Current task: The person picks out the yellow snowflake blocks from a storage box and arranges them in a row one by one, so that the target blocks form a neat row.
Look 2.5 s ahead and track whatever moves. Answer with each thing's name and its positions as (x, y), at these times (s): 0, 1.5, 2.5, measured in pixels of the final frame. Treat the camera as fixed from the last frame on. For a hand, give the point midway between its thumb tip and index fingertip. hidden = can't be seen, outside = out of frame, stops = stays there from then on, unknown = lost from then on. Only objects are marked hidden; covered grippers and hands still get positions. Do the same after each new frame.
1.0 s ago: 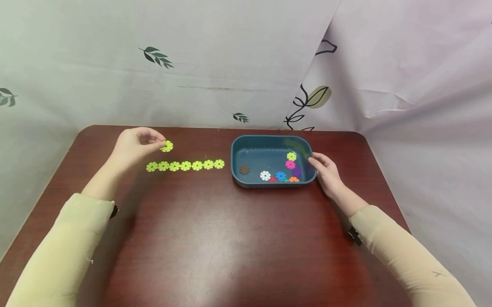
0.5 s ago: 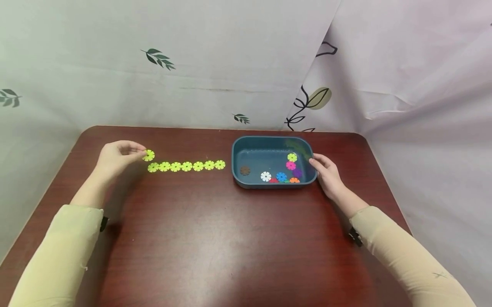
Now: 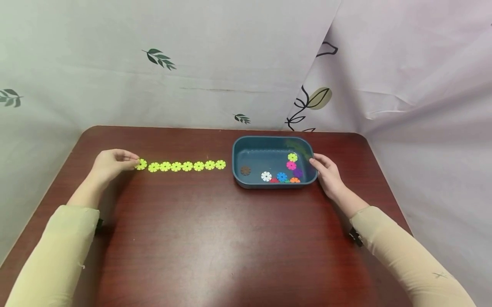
left hand: (131, 161) (133, 159) (196, 135)

